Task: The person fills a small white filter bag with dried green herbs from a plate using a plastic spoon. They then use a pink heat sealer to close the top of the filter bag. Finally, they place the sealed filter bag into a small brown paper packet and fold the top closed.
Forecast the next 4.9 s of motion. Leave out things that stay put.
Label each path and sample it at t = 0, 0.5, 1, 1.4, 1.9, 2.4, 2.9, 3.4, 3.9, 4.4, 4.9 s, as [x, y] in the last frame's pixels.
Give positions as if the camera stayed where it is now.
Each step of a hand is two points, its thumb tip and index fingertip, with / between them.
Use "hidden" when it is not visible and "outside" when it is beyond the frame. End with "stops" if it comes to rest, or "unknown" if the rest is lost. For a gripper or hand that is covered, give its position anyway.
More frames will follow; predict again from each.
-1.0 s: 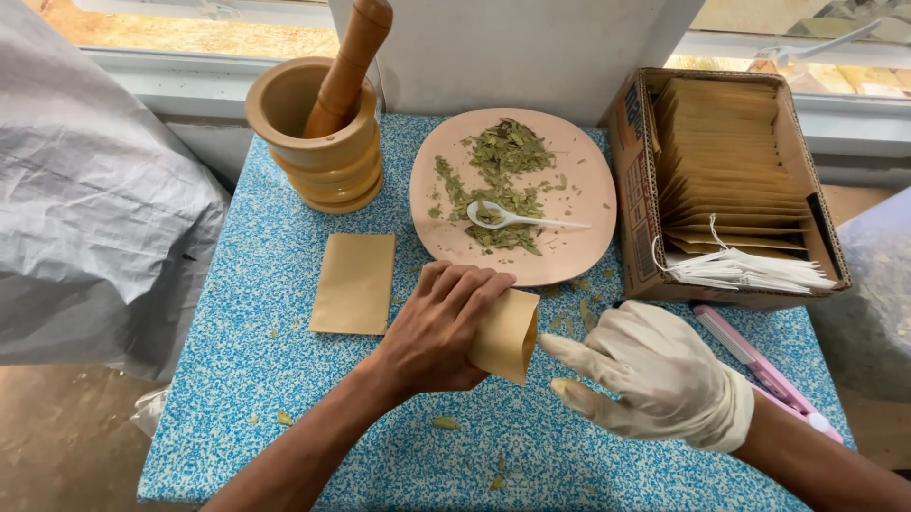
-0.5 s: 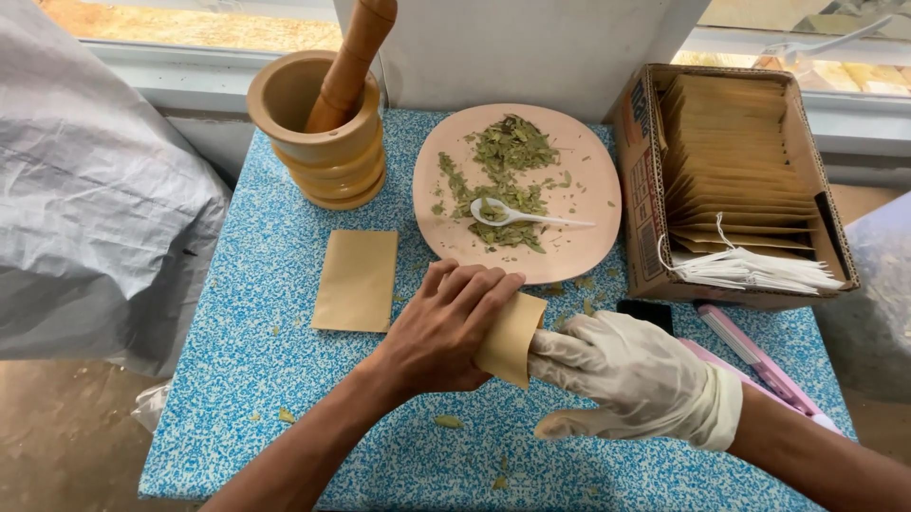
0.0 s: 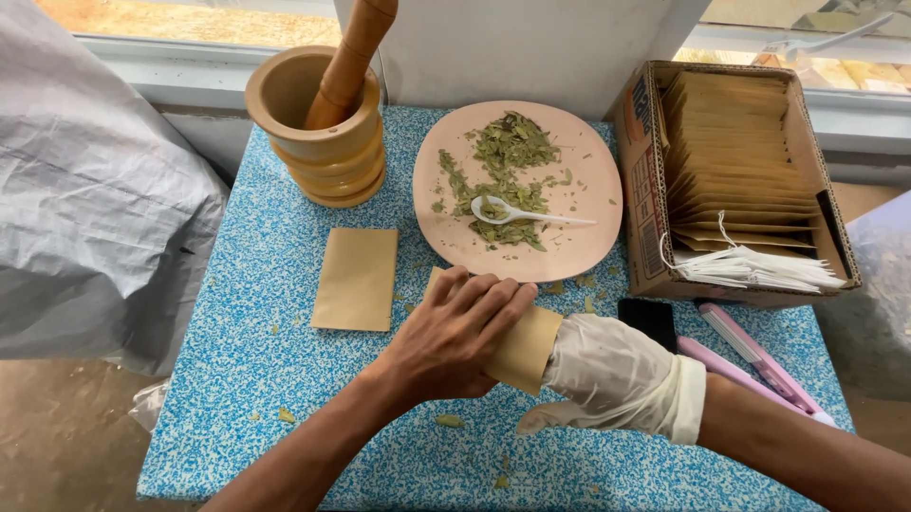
small brown paper packet: [498, 333] [492, 332] [490, 331] [488, 329] [470, 308] [464, 291] [507, 300] [506, 314] [504, 318] [504, 317] [513, 312]
left hand: [508, 363]/[530, 294] [514, 367]/[531, 300] [515, 366]/[528, 304] [519, 366]/[531, 305] [502, 341]/[506, 271] [504, 324]/[502, 245] [505, 296]/[490, 272] [515, 307]/[506, 277] [511, 300]/[510, 301] [516, 306]/[515, 294] [506, 298]/[495, 311]
right hand: [454, 249]/[493, 267] [511, 428]/[528, 320] [503, 430]/[515, 331] [503, 428]/[513, 328] [526, 391]/[525, 333] [453, 320]/[462, 296] [509, 285]/[526, 277] [483, 346]/[491, 315] [482, 331]/[492, 313] [488, 318]/[497, 308] [502, 303]/[508, 299]

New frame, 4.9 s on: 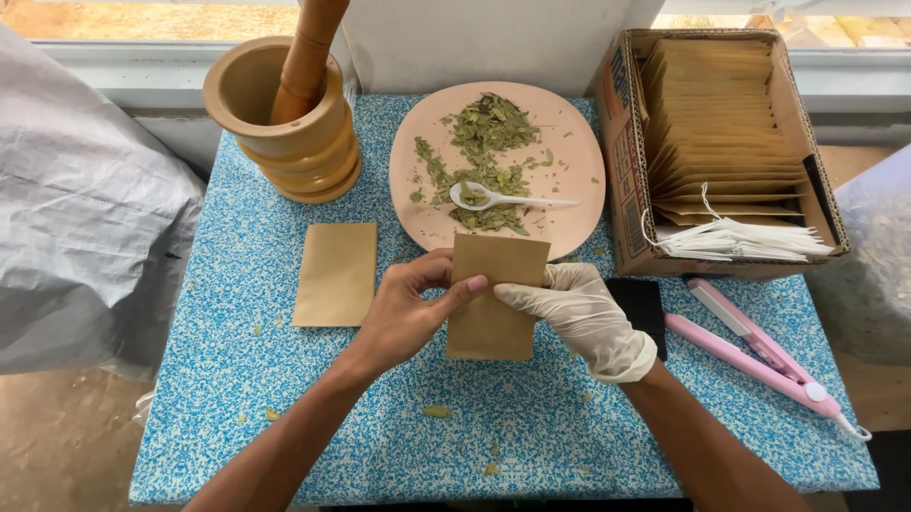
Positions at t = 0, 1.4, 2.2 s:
small brown paper packet: [495, 297] [499, 326] [495, 330]
right hand: [484, 289]/[491, 284] [497, 297]/[504, 275] [503, 288]/[509, 277]

